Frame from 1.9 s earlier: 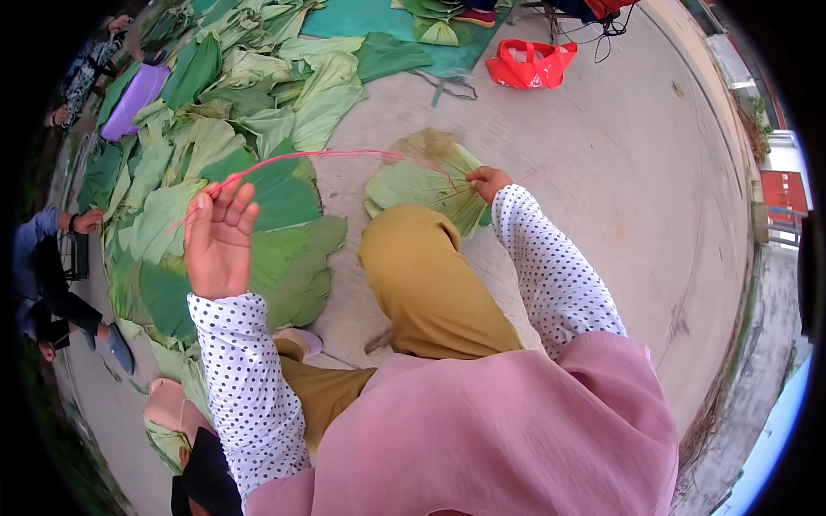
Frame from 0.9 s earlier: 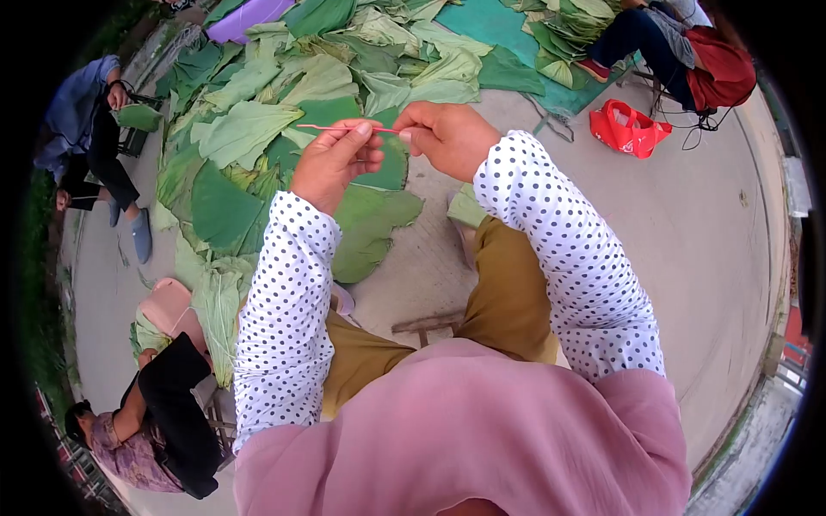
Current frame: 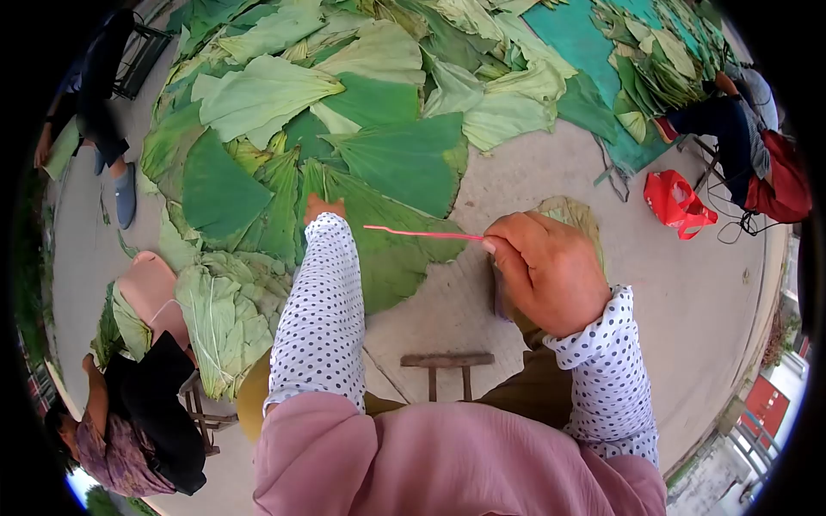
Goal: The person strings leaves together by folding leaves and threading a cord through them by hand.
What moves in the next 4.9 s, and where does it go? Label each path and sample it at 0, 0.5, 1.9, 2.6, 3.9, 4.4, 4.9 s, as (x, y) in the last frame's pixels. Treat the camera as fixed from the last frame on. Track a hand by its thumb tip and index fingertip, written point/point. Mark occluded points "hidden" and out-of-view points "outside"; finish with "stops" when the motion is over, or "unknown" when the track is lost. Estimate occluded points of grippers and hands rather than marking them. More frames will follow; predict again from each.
pink cord: (445, 235) (491, 208) (485, 255) (512, 252) (507, 244) (481, 207) (491, 199)
folded olive-green leaf: (385, 245) (385, 213) (484, 276) (506, 250) stops
folded broad green leaf: (403, 160) (403, 160) (403, 160) (403, 160) (403, 160) (403, 160) (412, 175)
left hand: (335, 202)/(313, 196) (347, 161)/(343, 142) (496, 255)/(505, 242) (510, 250)/(511, 247) (519, 256)/(510, 243) (348, 220)/(346, 212) (380, 176)/(351, 177)
right hand: (503, 245)/(504, 238) (536, 230)/(540, 226) (545, 295)/(545, 259) (564, 281)/(562, 255) (552, 261)/(546, 246) (532, 219)/(534, 214) (545, 213)/(546, 209)

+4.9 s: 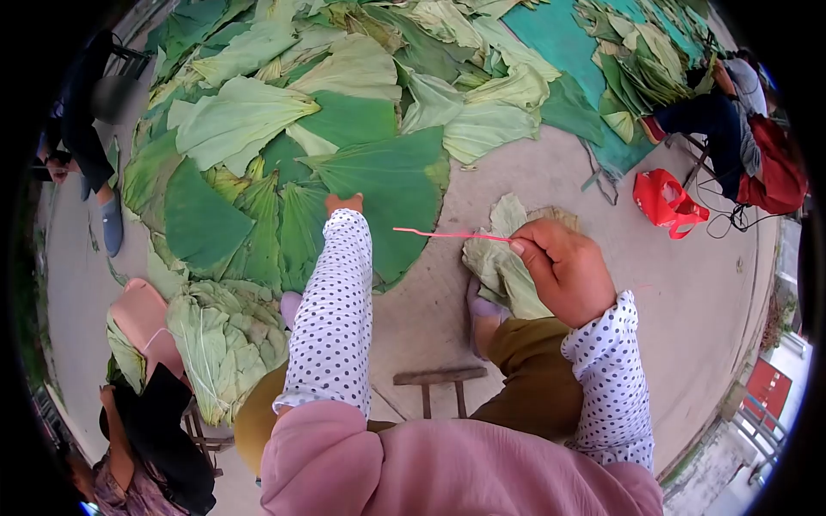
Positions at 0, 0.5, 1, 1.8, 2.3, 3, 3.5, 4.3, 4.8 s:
pink cord: (465, 235) (454, 245) (438, 244) (540, 271) (548, 298) (519, 282) (589, 301) (483, 309) (459, 270)
folded broad green leaf: (390, 193) (383, 192) (388, 205) (566, 431) (572, 418) (565, 351) (556, 290) (497, 291) (497, 291)
folded grey-green leaf: hidden hidden hidden hidden hidden hidden (376, 261) (376, 261) (356, 243)
left hand: (358, 195)/(330, 197) (351, 191)/(325, 190) (368, 197)/(368, 196) (431, 243)/(429, 215) (519, 293)/(524, 277) (502, 288)/(506, 279) (521, 307)/(527, 295) (301, 237)/(307, 225) (316, 225)/(299, 221)
right hand: (523, 247)/(525, 242) (510, 252)/(510, 246) (492, 250)/(493, 244) (580, 290)/(581, 280) (579, 303)/(579, 293) (571, 298)/(579, 273) (592, 307)/(595, 293) (532, 310)/(533, 298) (518, 283)/(524, 282)

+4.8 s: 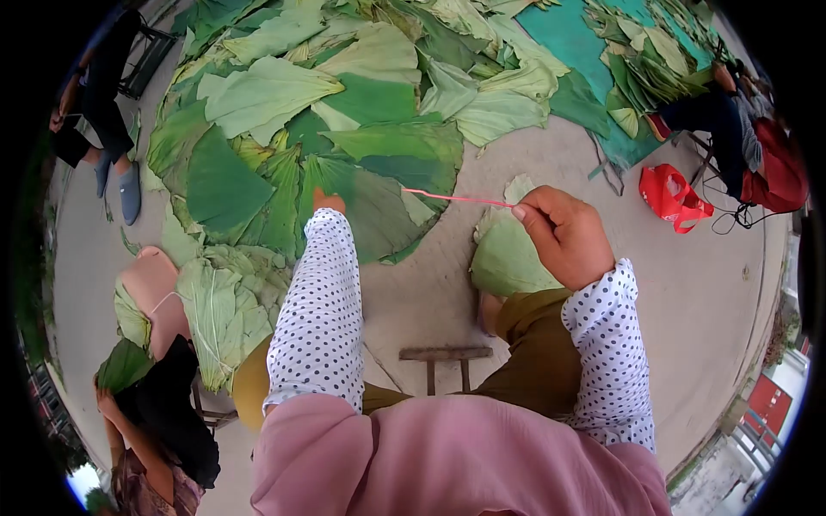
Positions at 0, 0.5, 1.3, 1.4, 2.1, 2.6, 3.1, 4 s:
pink cord: (471, 200) (464, 186) (550, 215) (543, 214) (501, 214) (507, 218) (577, 236) (475, 227)
folded grey-green leaf: (372, 213) (392, 211) (465, 260) (479, 256) (530, 247) (528, 273) (538, 248) (524, 288)
left hand: (335, 194)/(318, 190) (360, 174)/(352, 170) (460, 204)/(460, 179) (486, 224)/(488, 202) (526, 218)/(524, 219) (524, 220)/(521, 220) (525, 219)/(524, 217) (422, 231)/(413, 225)
right hand: (524, 212)/(530, 214) (517, 200)/(523, 201) (583, 238)/(585, 239) (581, 242)/(584, 242) (554, 242)/(552, 225) (560, 257)/(567, 224) (585, 275)/(592, 262) (520, 239)/(523, 231)

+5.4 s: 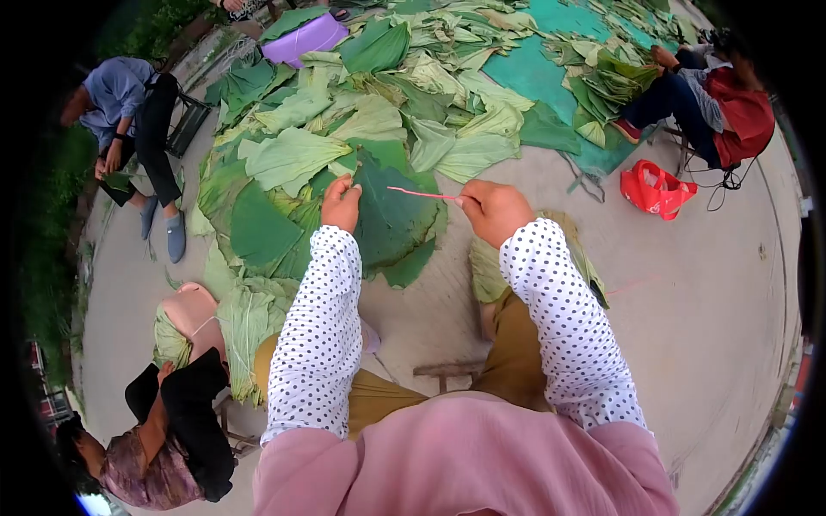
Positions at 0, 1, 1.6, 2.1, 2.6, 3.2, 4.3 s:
pink cord: (432, 195) (438, 190) (439, 189) (445, 208) (438, 200) (505, 209) (420, 204)
folded dark green leaf: (391, 217) (416, 221) (423, 223) (461, 240) (455, 233) (510, 247) (483, 279)
left hand: (350, 184)/(349, 179) (392, 187)/(393, 183) (398, 191)/(396, 182) (451, 223)/(453, 211) (430, 196)/(431, 196) (439, 200)/(444, 200) (395, 246)/(396, 241)
right hand: (462, 199)/(467, 198) (468, 200)/(473, 203) (472, 201)/(478, 204) (468, 204)/(474, 201) (453, 215)/(456, 171) (560, 252)/(561, 237) (445, 206)/(449, 203)

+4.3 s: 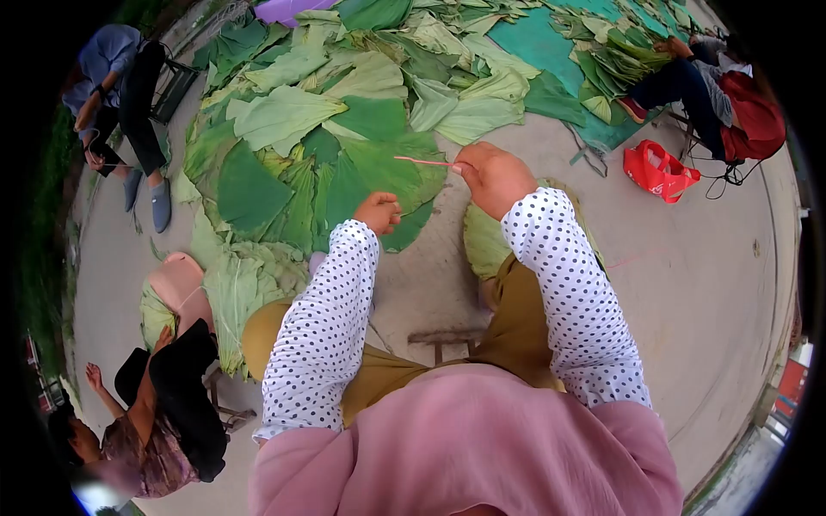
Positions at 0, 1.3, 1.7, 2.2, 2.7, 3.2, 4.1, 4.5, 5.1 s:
pink cord: (432, 163) (436, 149) (444, 145) (455, 152) (436, 150) (455, 161) (520, 178) (443, 171) (423, 171)
folded bright green leaf: (391, 168) (392, 146) (412, 181) (420, 193) (457, 196) (476, 196) (482, 240) stops
folded veined green leaf: (346, 200) (346, 200) (346, 200) (346, 200) (346, 200) (346, 200) (346, 200) (346, 200) (371, 185)
left hand: (395, 206)/(395, 200) (365, 134)/(365, 129) (396, 144)/(400, 137) (411, 153)/(416, 144) (434, 158)/(439, 158) (440, 153)/(442, 157) (443, 156)/(446, 159) (427, 159)/(433, 163) (330, 197)/(325, 192)
right hand: (461, 166)/(464, 164) (467, 156)/(467, 153) (472, 156)/(471, 152) (483, 165)/(480, 160) (469, 163)/(472, 159) (483, 171)/(479, 144) (592, 236)/(606, 234) (457, 176)/(455, 169) (450, 170)/(445, 168)

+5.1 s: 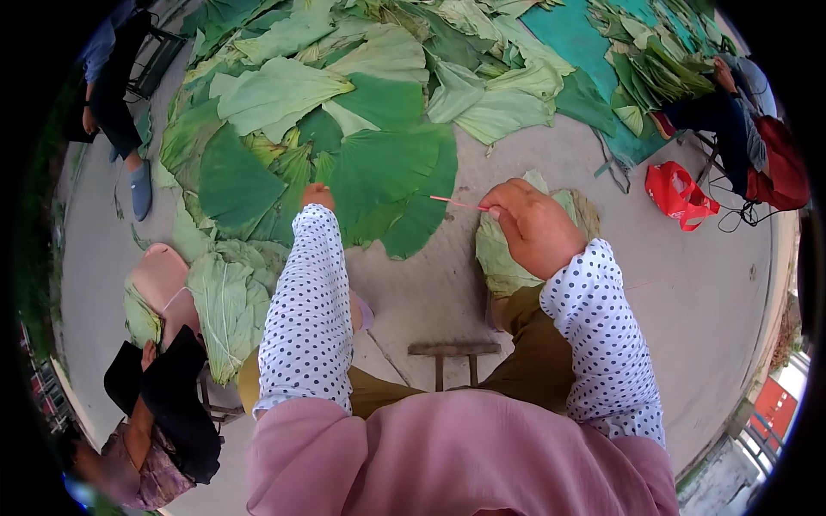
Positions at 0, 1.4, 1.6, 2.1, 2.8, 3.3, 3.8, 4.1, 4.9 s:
pink cord: (465, 204) (500, 200) (505, 201) (497, 191) (501, 195) (491, 186) (501, 200) (516, 202) (580, 221)
folded veined green leaf: (377, 181) (446, 211) (453, 223) (456, 210) (465, 217) (485, 242) (484, 245) (513, 242) (545, 232)
left hand: (328, 194)/(323, 186) (438, 191)/(447, 169) (443, 192)/(450, 171) (444, 175)/(449, 155) (456, 191)/(453, 167) (506, 222)/(507, 196) (491, 191)/(489, 194) (508, 191)/(508, 193) (501, 190)/(500, 188)
right hand: (500, 209)/(493, 204) (531, 216)/(520, 204) (537, 218)/(530, 204) (528, 208)/(520, 195) (531, 210)/(523, 199) (520, 202)/(511, 196) (521, 214)/(520, 189) (538, 219)/(540, 195) (588, 265)/(593, 253)

